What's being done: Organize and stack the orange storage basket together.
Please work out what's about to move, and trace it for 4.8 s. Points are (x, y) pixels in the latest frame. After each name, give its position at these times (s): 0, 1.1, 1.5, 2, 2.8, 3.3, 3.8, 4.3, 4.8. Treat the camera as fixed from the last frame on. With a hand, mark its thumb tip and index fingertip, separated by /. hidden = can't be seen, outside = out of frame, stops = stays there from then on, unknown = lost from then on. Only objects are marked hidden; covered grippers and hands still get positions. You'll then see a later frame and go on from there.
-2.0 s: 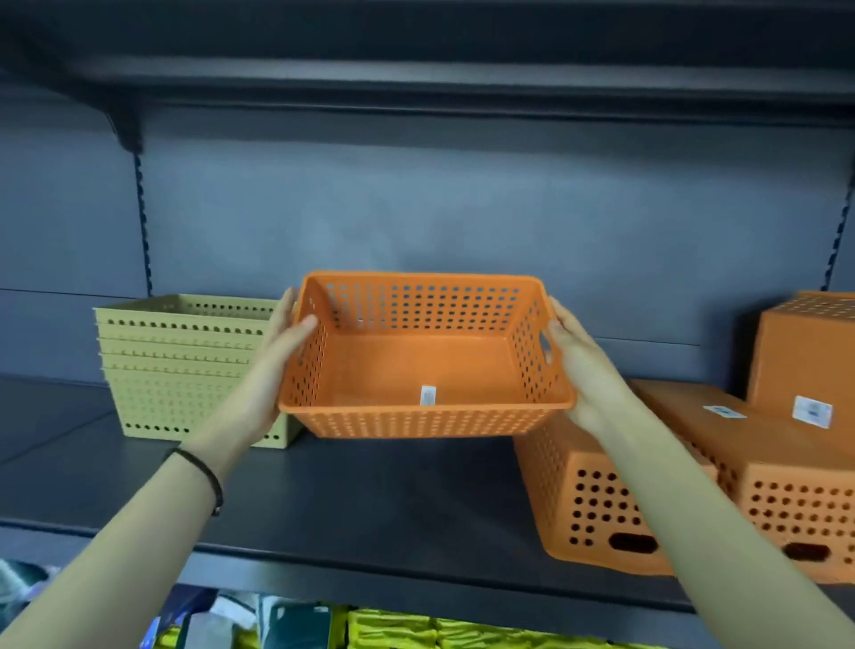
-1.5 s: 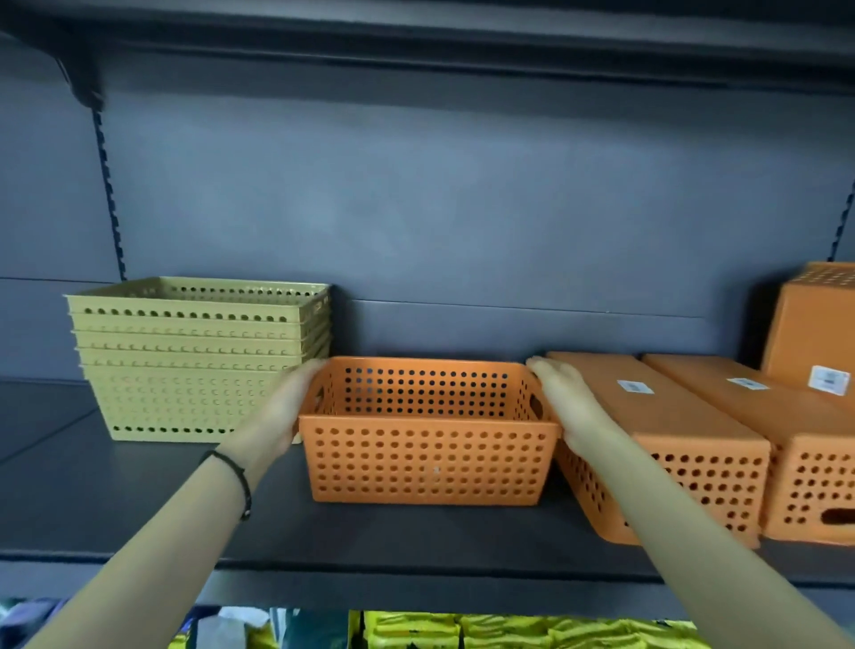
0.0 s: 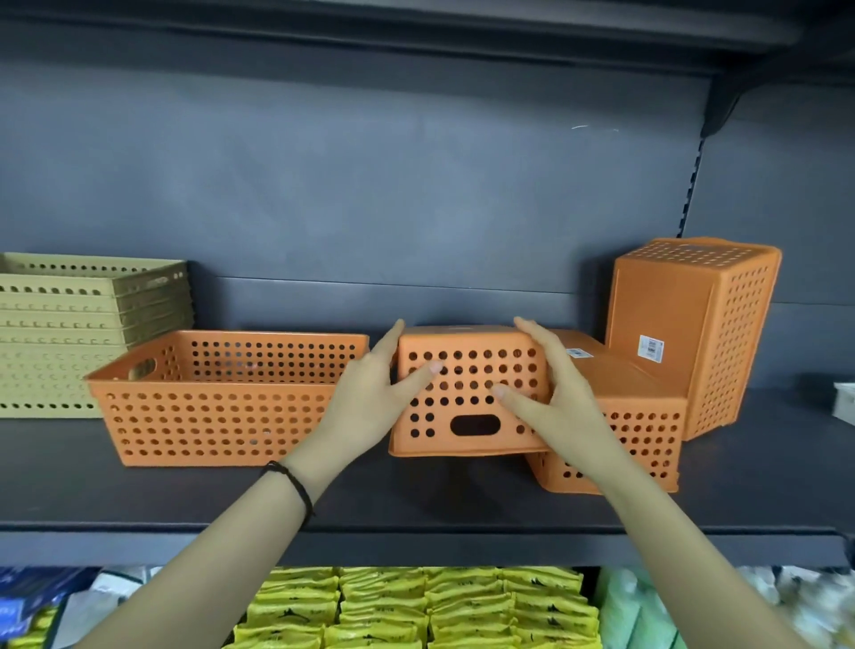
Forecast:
orange perforated basket: (470, 388) (434, 277) (384, 279) (334, 237) (251, 331) (263, 349) (305, 343) (286, 341) (286, 341)
orange perforated basket: (625, 418) (625, 418) (625, 418) (625, 418) (625, 418) (625, 418) (625, 418) (625, 418) (603, 410)
left hand: (437, 361)/(401, 312) (304, 223)/(314, 185) (226, 238)/(252, 237) (158, 243)/(193, 264) (100, 304)/(123, 301) (121, 333)/(136, 332) (191, 334)/(207, 321) (415, 415)/(410, 414) (594, 407)/(568, 366)
right hand: (493, 392)/(512, 319) (468, 218)/(465, 170) (475, 230)/(477, 208) (461, 279)/(447, 279) (341, 313)/(367, 289) (356, 350)/(365, 334) (384, 354)/(392, 333) (552, 394)/(557, 373) (679, 402)/(687, 366)

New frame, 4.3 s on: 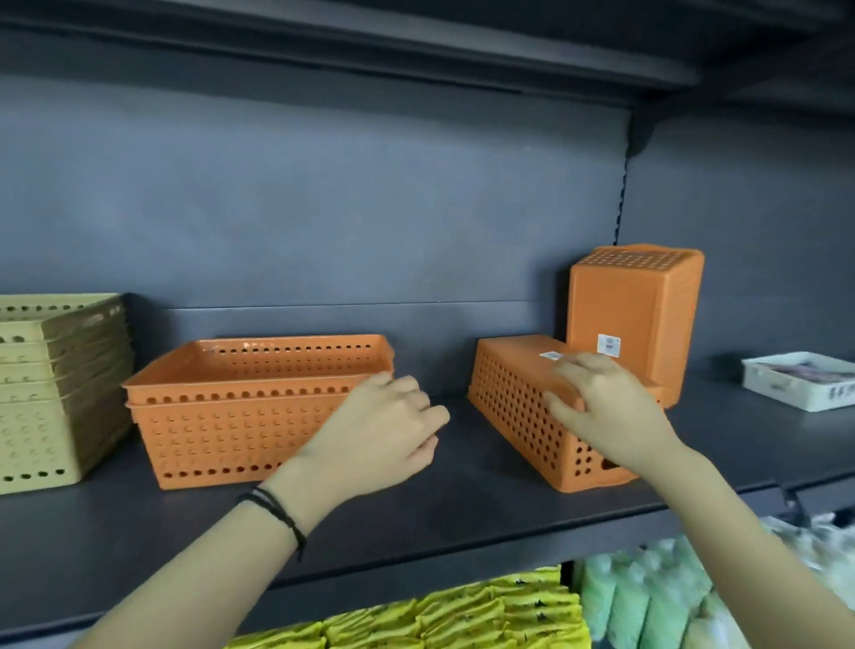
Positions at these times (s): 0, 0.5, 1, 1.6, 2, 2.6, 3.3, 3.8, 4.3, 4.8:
orange perforated basket: (548, 408) (579, 406) (533, 407) (485, 383) (488, 385) (482, 416) (503, 416) (504, 393) (485, 293) (349, 293)
left hand: (429, 436)/(418, 435) (589, 405)/(554, 369) (584, 420)/(539, 365) (465, 369)/(456, 385) (514, 356)/(476, 295) (439, 394)/(462, 373) (537, 435)/(489, 426) (498, 391)/(465, 360) (411, 248)/(382, 228) (218, 241)/(192, 221)
right hand: (549, 397)/(548, 377) (652, 391)/(650, 358) (608, 402)/(593, 374) (579, 422)/(543, 372) (562, 391)/(541, 366) (572, 380)/(561, 371) (554, 400)/(548, 393) (600, 343)/(584, 341) (599, 254)/(590, 236) (445, 277)/(451, 251)

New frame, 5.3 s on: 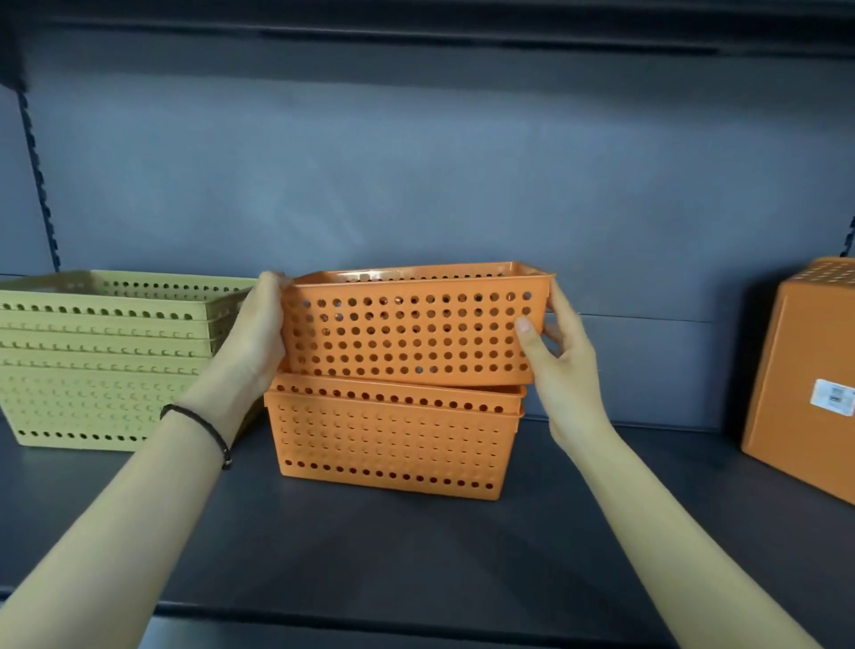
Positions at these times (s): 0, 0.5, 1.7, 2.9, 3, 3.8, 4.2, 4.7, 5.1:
orange perforated basket: (414, 325) (402, 350) (414, 359) stops
orange perforated basket: (806, 381) (806, 381) (806, 381) (708, 388) (688, 406) (631, 420) (665, 349) (533, 272) (425, 277)
left hand: (283, 275)/(330, 284) (287, 306)/(290, 303) (712, 474)/(697, 442) (853, 361)/(773, 296) (826, 380)/(740, 309) (697, 426)/(627, 388) (713, 365)/(670, 320) (533, 264)/(509, 213) (351, 273)/(333, 235)
right hand: (518, 314)/(542, 273) (492, 373)/(517, 351) (789, 480)/(766, 424) outside outside (835, 453)/(805, 429) outside (729, 302)/(714, 282) (566, 298)/(569, 272)

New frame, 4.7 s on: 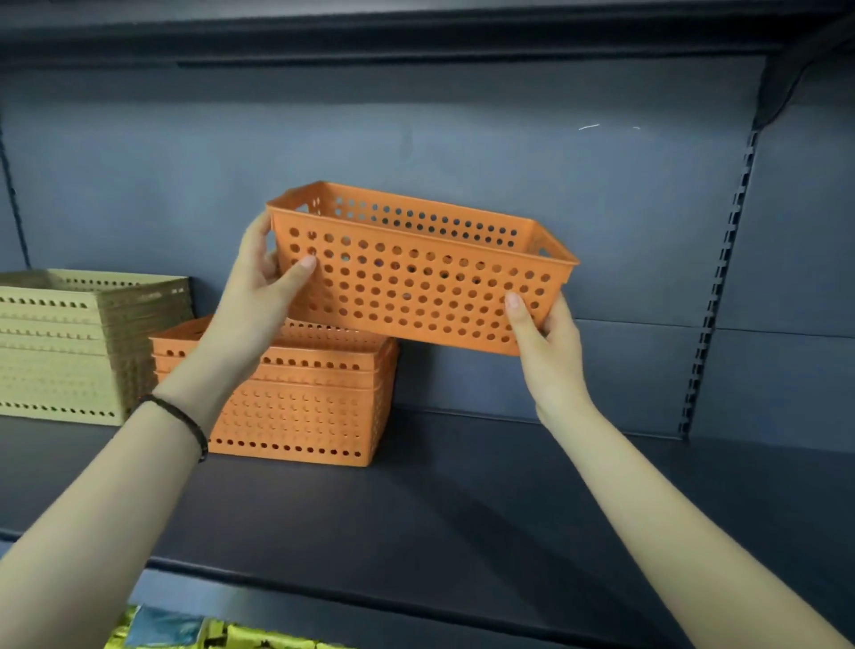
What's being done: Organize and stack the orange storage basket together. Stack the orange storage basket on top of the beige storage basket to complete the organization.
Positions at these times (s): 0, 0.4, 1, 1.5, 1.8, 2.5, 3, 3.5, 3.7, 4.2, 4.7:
orange perforated basket: (291, 420) (291, 420) (291, 420) (291, 420) (285, 419) (283, 333) (158, 250) (84, 245) (77, 253) (47, 255) (72, 284)
orange perforated basket: (297, 373) (297, 373) (297, 373) (297, 373) (289, 373) (287, 276) (160, 192) (81, 195) (70, 205) (40, 213) (70, 263)
orange perforated basket: (294, 349) (294, 349) (294, 349) (294, 349) (290, 355) (290, 251) (159, 165) (78, 173) (66, 184) (35, 191) (69, 244)
orange perforated basket: (419, 270) (268, 271) (257, 314) (247, 323) (252, 322) (239, 227) (54, 135) outside outside outside outside
left hand: (307, 258)/(293, 213) (177, 267)/(165, 235) (178, 317)/(175, 291) (164, 304)/(163, 308) (150, 324)/(176, 320) (148, 266)/(155, 255) outside/(24, 164) outside outside outside outside
right hand: (509, 294)/(514, 276) (358, 289)/(382, 267) (336, 333)/(368, 326) (328, 331)/(341, 324) (322, 361)/(394, 332) (324, 267)/(369, 255) (165, 211)/(229, 181) (69, 212)/(139, 171) (62, 216)/(131, 176) (54, 228)/(115, 193) (62, 277)/(120, 246)

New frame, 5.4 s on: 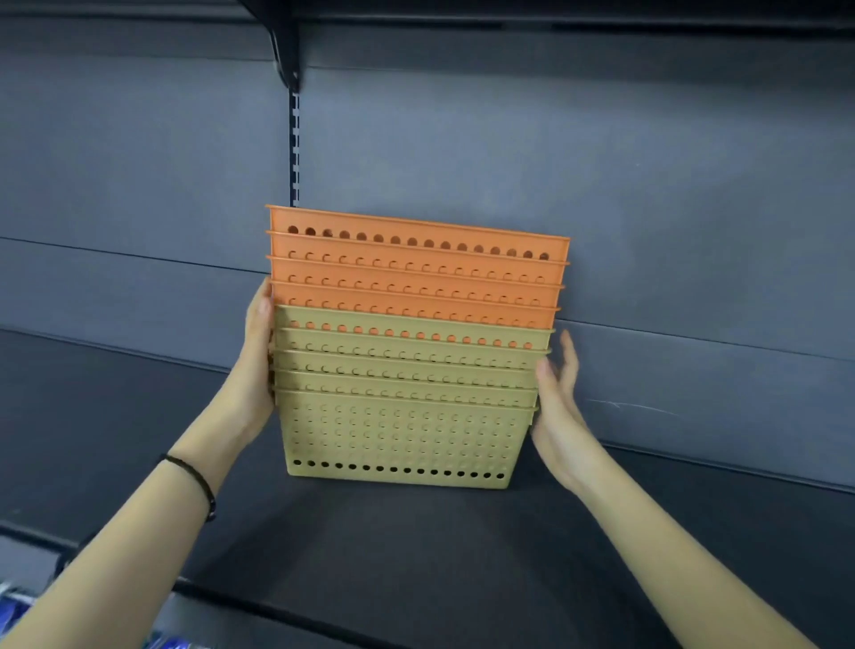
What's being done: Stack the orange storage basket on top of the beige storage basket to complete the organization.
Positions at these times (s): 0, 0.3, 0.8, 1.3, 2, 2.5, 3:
orange perforated basket: (413, 309) (415, 309) (405, 292) (145, 236) outside (44, 251) (67, 248)
orange perforated basket: (415, 284) (417, 283) (406, 262) (139, 194) outside (42, 230) (66, 229)
orange perforated basket: (417, 260) (418, 259) (407, 233) (133, 152) outside (39, 208) (65, 210)
orange perforated basket: (418, 236) (418, 235) (407, 203) (140, 111) outside (48, 189) (74, 192)
stack of beige baskets: (406, 399) (404, 401) (396, 394) (213, 359) (14, 363) (115, 345) (134, 336)
left hand: (270, 293)/(317, 282) (296, 348)/(315, 336) (294, 382)/(274, 342) outside outside outside outside/(7, 276)
right hand: (535, 360)/(558, 322) (484, 407)/(524, 350) (497, 406)/(530, 347) (275, 378)/(343, 315) outside/(94, 312) (101, 336)/(165, 307) (106, 325)/(168, 302)

